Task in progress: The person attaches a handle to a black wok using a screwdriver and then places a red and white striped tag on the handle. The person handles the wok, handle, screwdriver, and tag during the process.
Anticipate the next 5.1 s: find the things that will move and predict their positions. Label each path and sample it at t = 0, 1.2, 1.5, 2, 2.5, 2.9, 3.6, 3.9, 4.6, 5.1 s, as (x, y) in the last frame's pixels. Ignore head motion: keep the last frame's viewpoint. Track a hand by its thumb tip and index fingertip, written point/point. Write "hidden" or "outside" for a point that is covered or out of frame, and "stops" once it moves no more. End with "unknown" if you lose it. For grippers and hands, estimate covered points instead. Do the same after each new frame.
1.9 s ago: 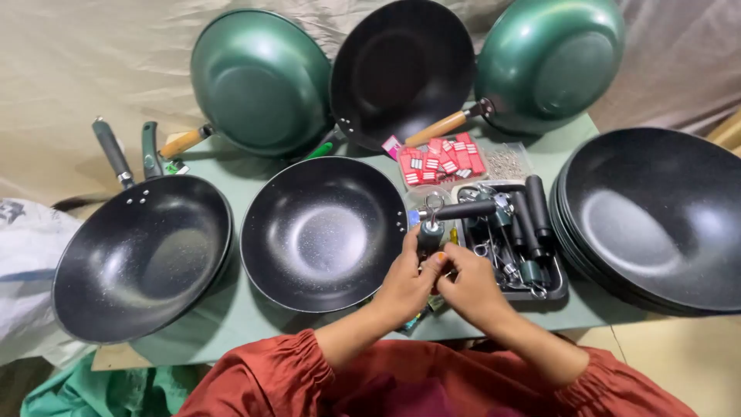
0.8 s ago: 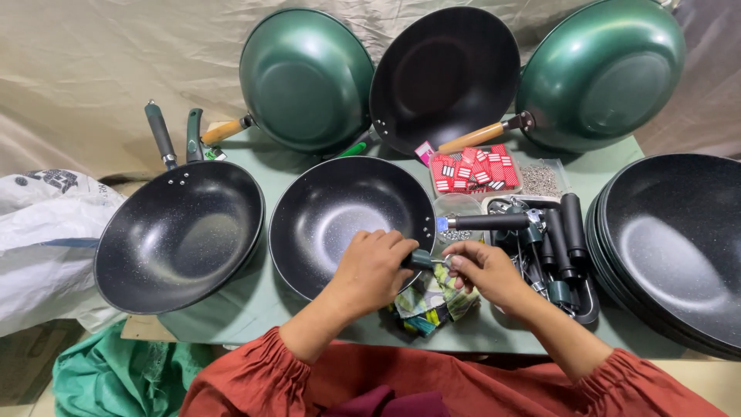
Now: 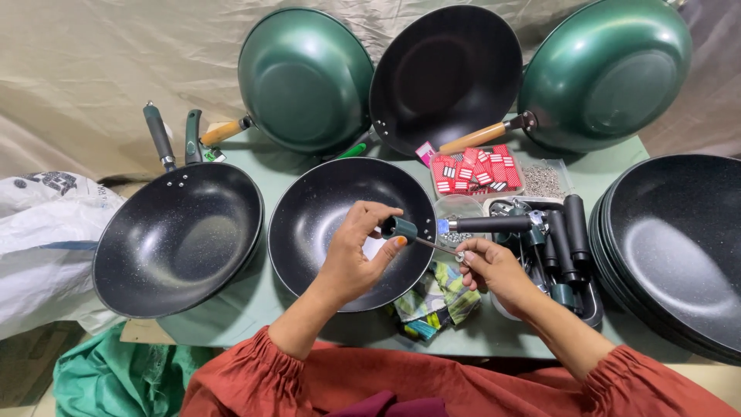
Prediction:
dark green handle end cap: (401, 229) (375, 210) (370, 209) (375, 210) (379, 221) (376, 212) (397, 228) (412, 246) (428, 265) (391, 231)
long metal eye bolt: (435, 246) (422, 235) (421, 233) (421, 232) (443, 228) (459, 220) (459, 223) (456, 228) (453, 230) (442, 223)
left hand: (405, 239)/(403, 213) (366, 208)/(380, 215) (358, 206)/(376, 214) (366, 205)/(381, 213) (367, 218)/(381, 222) (390, 219)/(377, 211) (398, 231)/(398, 204) (411, 248)/(415, 228) (429, 268)/(433, 246) (390, 239)/(391, 209)
right hand: (466, 255)/(457, 250) (466, 250)/(457, 244) (469, 248)/(459, 242) (468, 246)/(459, 239) (514, 225)/(500, 220) (523, 223)/(512, 218) (529, 221)/(517, 216) (525, 221)/(512, 217) (491, 202)/(479, 194) (502, 222)/(490, 219)

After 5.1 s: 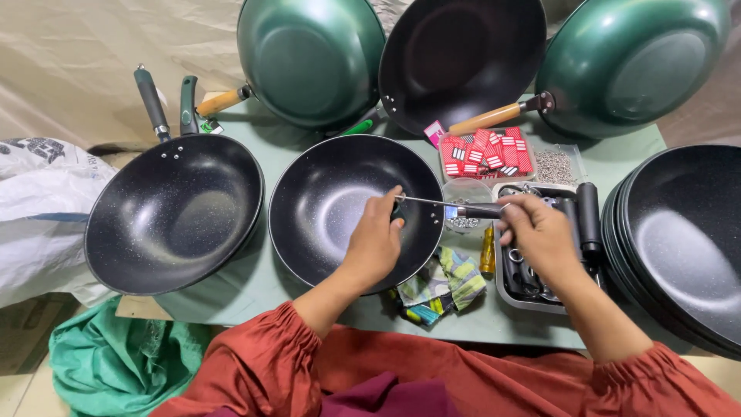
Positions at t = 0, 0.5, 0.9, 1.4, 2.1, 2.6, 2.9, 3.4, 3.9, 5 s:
dark green handle end cap: (397, 212) (405, 206) (421, 213) (422, 216) (432, 227) (373, 187) (380, 190) (413, 213) (463, 230) (595, 206)
long metal eye bolt: (449, 205) (446, 220) (454, 208) (449, 214) (464, 194) (442, 208) (439, 208) (433, 222) (426, 216) (547, 206)
black handle grip: (484, 211) (484, 211) (484, 211) (484, 211) (484, 211) (484, 211) (484, 211) (484, 211) (484, 211) (542, 207)
left hand: (396, 220)/(398, 189) (407, 216)/(422, 176) (419, 225)/(431, 194) (421, 222)/(431, 186) (431, 240)/(443, 204) (355, 183)/(377, 187) (370, 186)/(383, 186) (420, 225)/(403, 198) (453, 224)/(465, 210) (527, 223)/(523, 191)
right hand: (512, 206)/(500, 203) (471, 230)/(460, 229) (480, 224)/(469, 224) (480, 225)/(469, 224) (490, 218)/(478, 217) (493, 218)/(480, 216) (494, 220)/(479, 219) (481, 230)/(465, 225) (481, 225)/(463, 221) (626, 202)/(614, 198)

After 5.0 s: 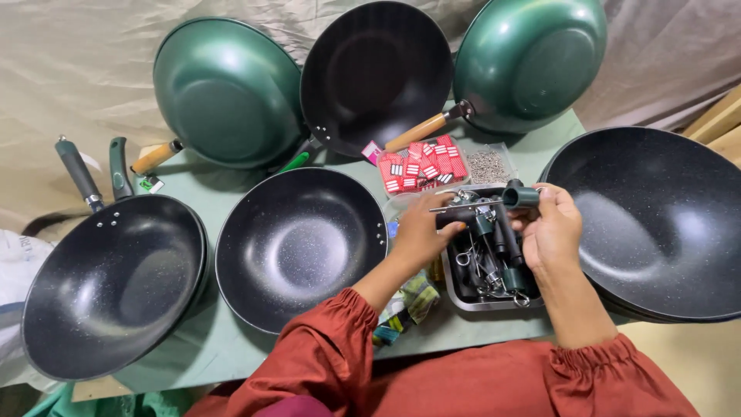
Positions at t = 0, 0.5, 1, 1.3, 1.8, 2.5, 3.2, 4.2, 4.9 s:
dark green handle end cap: (521, 197) (577, 194) (550, 194) (487, 204) (482, 212) stops
long metal eye bolt: (480, 204) (530, 199) (514, 201) (500, 199) (500, 204) (499, 211) hidden hidden hidden
black handle grip: (456, 215) (448, 216) (442, 214) (445, 217) (442, 219) (443, 220) (433, 223) (430, 222) (426, 223)
left hand: (461, 225)/(453, 195) (415, 231)/(417, 224) (418, 229)/(416, 221) (415, 231)/(416, 221) (413, 236)/(416, 220) (429, 239)/(419, 217) (476, 225)/(465, 207) (470, 218)/(473, 197) (480, 237)/(478, 200)
right hand: (546, 190)/(536, 187) (611, 189)/(598, 186) (583, 184)/(568, 185) (510, 193)/(499, 193) (503, 205)/(494, 201) (475, 207)/(485, 205) (496, 205)/(485, 207) stops

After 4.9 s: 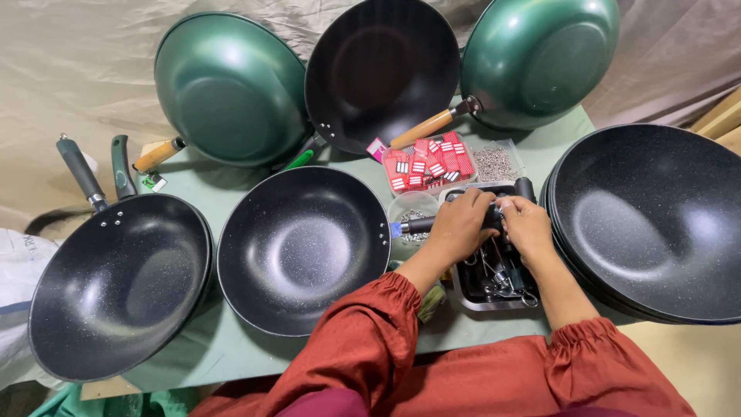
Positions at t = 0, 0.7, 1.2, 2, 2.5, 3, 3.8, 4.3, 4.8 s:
dark green handle end cap: (492, 213) (490, 209) (484, 215) (486, 215) (486, 216) (487, 218) (487, 221) (477, 216) (476, 214)
black speckled wok: (303, 251) (301, 250) (300, 250) (301, 245) (301, 245) (301, 245) (299, 241) (294, 239) (293, 241)
left hand: (493, 235)/(492, 198) (490, 215)/(485, 207) (437, 236)/(431, 204) (414, 233)/(410, 213) (414, 234)/(411, 216) (415, 235)/(412, 219) (413, 231)/(411, 216) stops
right hand: (504, 203)/(495, 203) (502, 205)/(493, 203) (491, 211)/(492, 202) (484, 227)/(482, 204) (483, 227)/(482, 205) (479, 227)/(482, 209) (484, 236)/(483, 207) (474, 227)/(472, 203) (476, 224)/(474, 205)

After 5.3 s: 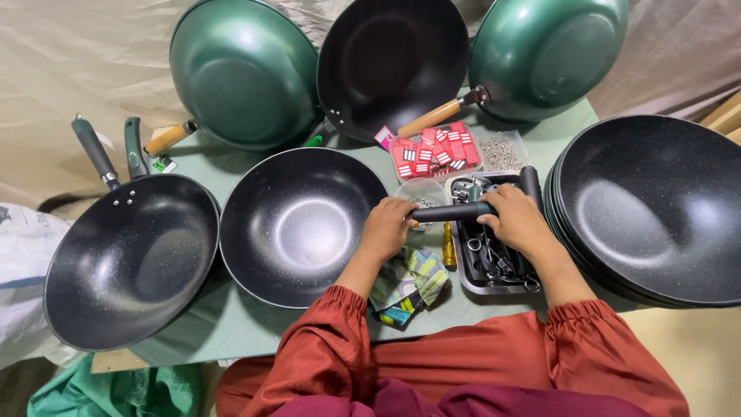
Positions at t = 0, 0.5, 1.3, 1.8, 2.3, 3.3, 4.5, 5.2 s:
black speckled wok: (304, 228) (304, 228) (304, 228) (311, 243) stops
left hand: (417, 221)/(415, 206) (416, 222)/(416, 207) (416, 223)/(417, 206) (422, 234)/(422, 204) (419, 230)/(419, 203) (485, 218)/(484, 192) (489, 218)/(482, 195) (436, 227)/(424, 196)
right hand: (480, 220)/(481, 202) (482, 221)/(481, 203) (481, 230)/(483, 201) (490, 223)/(490, 194) (487, 219)/(489, 193) (505, 192)/(504, 181) (519, 194)/(507, 193) (519, 193)/(508, 192)

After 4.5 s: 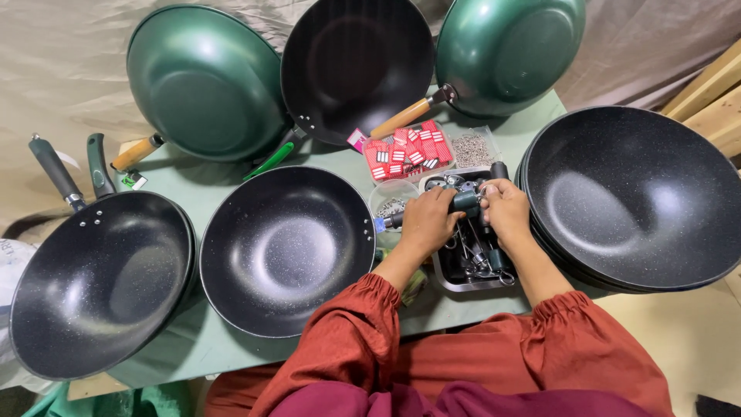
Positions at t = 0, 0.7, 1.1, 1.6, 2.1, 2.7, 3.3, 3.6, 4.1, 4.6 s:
left hand: (463, 215)/(455, 193) (410, 227)/(395, 198) (381, 247)/(369, 229) (379, 248)/(370, 226) stops

